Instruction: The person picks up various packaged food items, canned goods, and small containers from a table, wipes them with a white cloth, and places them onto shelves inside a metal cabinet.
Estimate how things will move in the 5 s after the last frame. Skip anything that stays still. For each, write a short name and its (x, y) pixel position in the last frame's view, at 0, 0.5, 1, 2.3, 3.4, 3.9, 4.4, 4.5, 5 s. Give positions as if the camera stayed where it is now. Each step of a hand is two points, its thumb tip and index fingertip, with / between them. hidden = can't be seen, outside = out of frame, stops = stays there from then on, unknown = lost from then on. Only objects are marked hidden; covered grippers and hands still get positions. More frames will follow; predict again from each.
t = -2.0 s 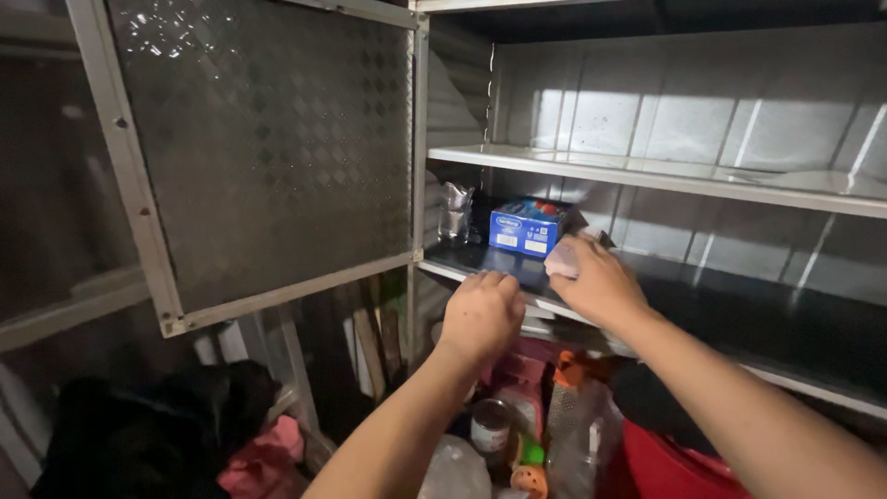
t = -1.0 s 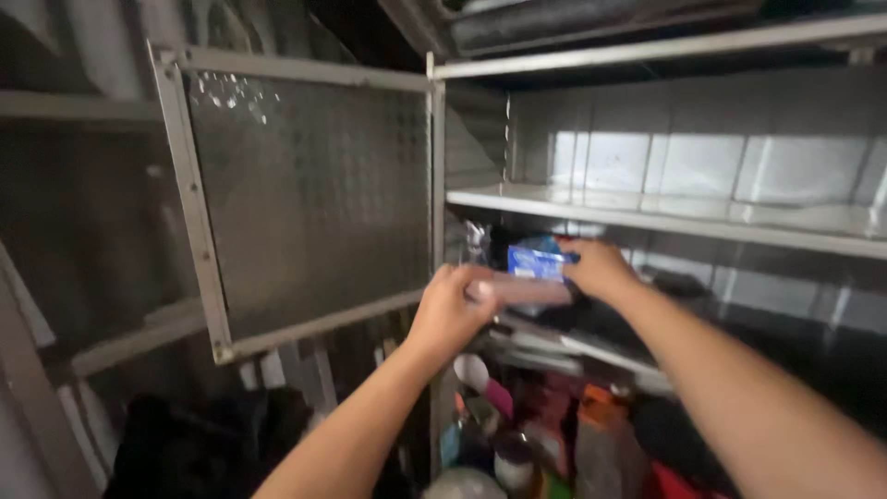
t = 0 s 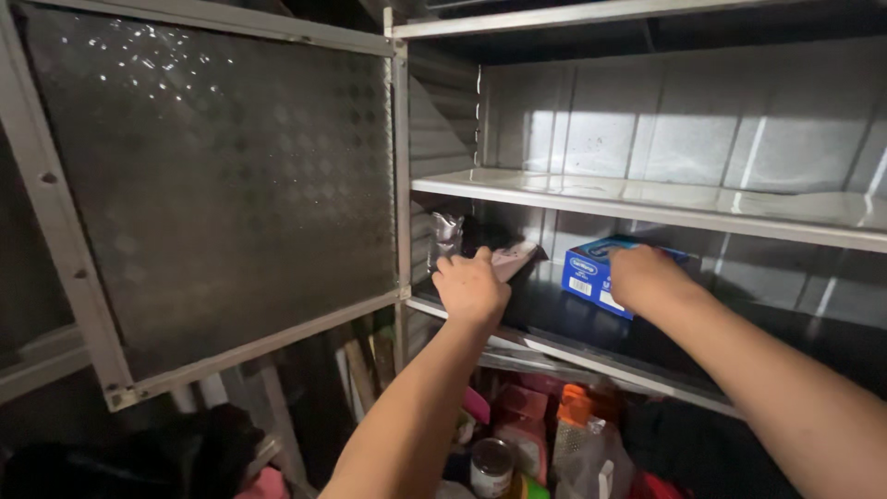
pink oblong case: (510, 261) (501, 262) (494, 272) (486, 285) stops
blue cardboard box: (607, 274) (583, 267) (554, 262) hidden hidden hidden (579, 322) stops
left hand: (496, 286)/(486, 261) (498, 276)/(475, 262) (463, 284)/(471, 271) outside unknown
right hand: (630, 286)/(617, 267) (600, 286)/(605, 256) (573, 274)/(574, 241) outside unknown

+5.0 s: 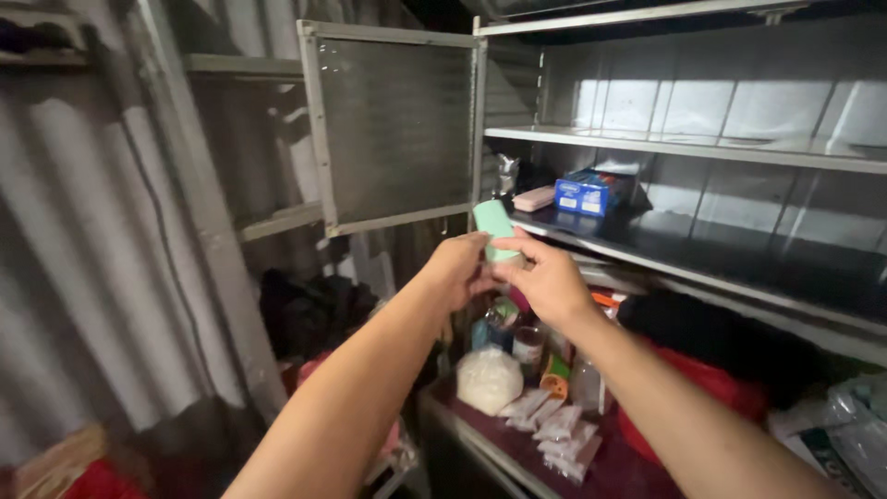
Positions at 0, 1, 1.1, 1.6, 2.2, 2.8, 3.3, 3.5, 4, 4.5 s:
mint green oblong case: (496, 231) (538, 183) (541, 183) (545, 181) (541, 191) stops
left hand: (484, 235)/(496, 243) (529, 188)/(520, 187) (530, 191)/(521, 187) (531, 196)/(525, 181) (519, 214)/(514, 204) (344, 377)/(354, 371) outside outside outside outside
right hand: (503, 271)/(495, 245) (597, 193)/(609, 178) (596, 197)/(607, 181) (596, 202)/(610, 180) (560, 212)/(568, 185) (417, 345)/(415, 313) (157, 482)/(151, 456) outside outside outside

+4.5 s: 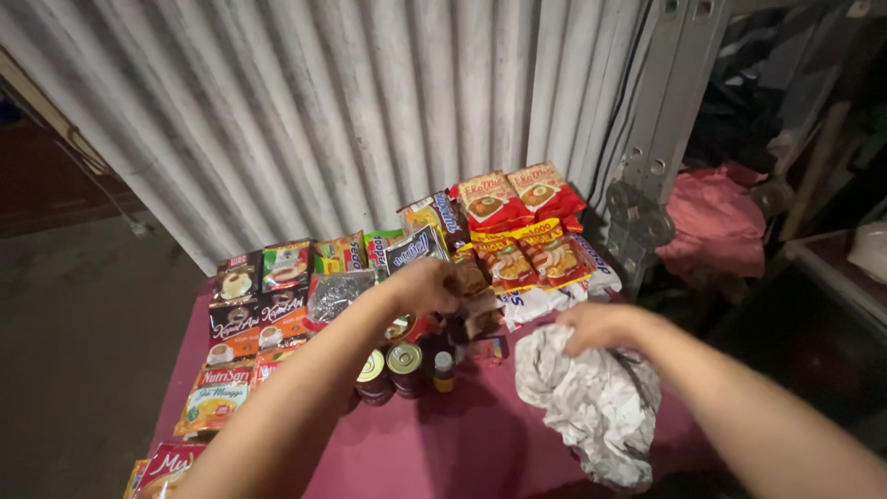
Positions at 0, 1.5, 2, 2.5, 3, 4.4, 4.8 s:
white cloth: (590, 395) (511, 330) (529, 376) stops
dark bottle with red cap: (478, 322) (523, 178) (505, 232) (572, 232) (865, 160) outside outside
small silver tube: hidden hidden hidden (621, 243) outside outside hidden
left hand: (454, 307)/(455, 296) (534, 184)/(518, 167) (521, 213)/(505, 198) (586, 194)/(579, 193) outside/(876, 115) outside outside
right hand: (572, 353)/(560, 338) (539, 206)/(511, 222) (582, 337)/(567, 328) (638, 236)/(625, 234) outside outside outside

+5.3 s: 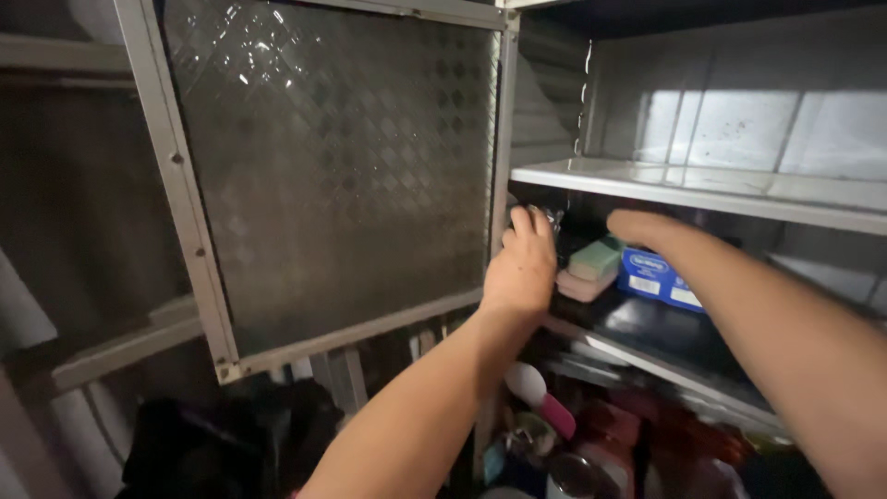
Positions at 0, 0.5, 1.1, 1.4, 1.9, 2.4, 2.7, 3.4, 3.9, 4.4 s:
left hand: (536, 252)/(531, 210) (549, 269)/(549, 228) outside outside unknown
right hand: (613, 225)/(610, 227) (612, 263)/(595, 241) (448, 401)/(463, 397) outside unknown

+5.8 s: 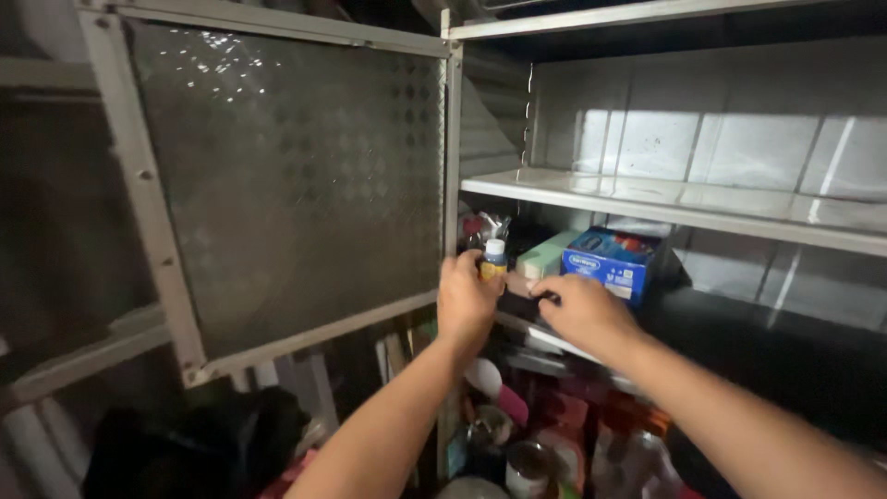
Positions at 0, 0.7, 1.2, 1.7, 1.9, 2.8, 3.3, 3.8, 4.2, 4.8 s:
left hand: (500, 275)/(478, 250) (487, 286)/(494, 274) (424, 390)/(435, 383) outside outside unknown
right hand: (543, 304)/(536, 290) (538, 297)/(543, 290) (478, 359)/(471, 342) outside outside unknown

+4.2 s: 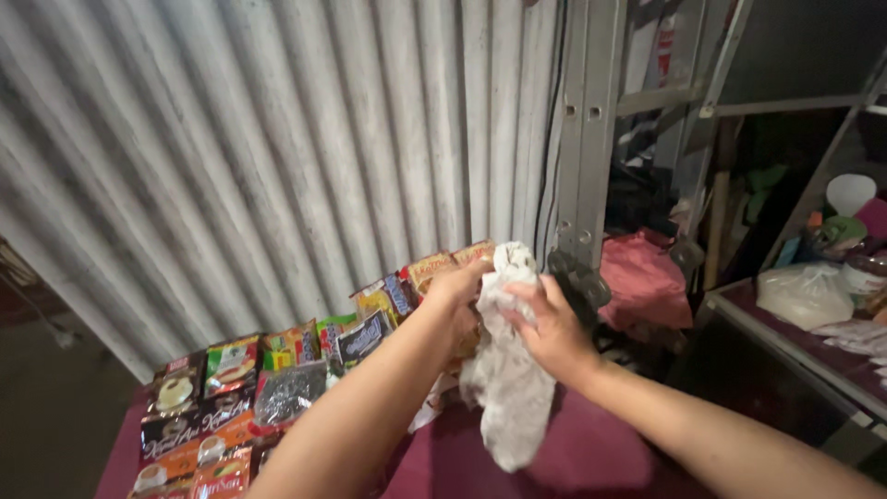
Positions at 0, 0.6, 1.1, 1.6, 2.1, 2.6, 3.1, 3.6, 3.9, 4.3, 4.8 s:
white cloth: (510, 353) (530, 402) stops
small red packet: (531, 276) (559, 242) (822, 151) outside outside outside outside outside outside outside hidden
left hand: (486, 262)/(495, 270) (551, 226)/(545, 231) (803, 163)/(791, 148) outside outside outside outside outside (845, 172)/(851, 171) (716, 230)/(717, 227) (489, 292)/(489, 291)
right hand: (508, 320)/(507, 290) (573, 265)/(583, 243) (814, 178)/(812, 178) outside outside outside outside outside outside (800, 191)/(801, 200) (660, 271)/(656, 277)

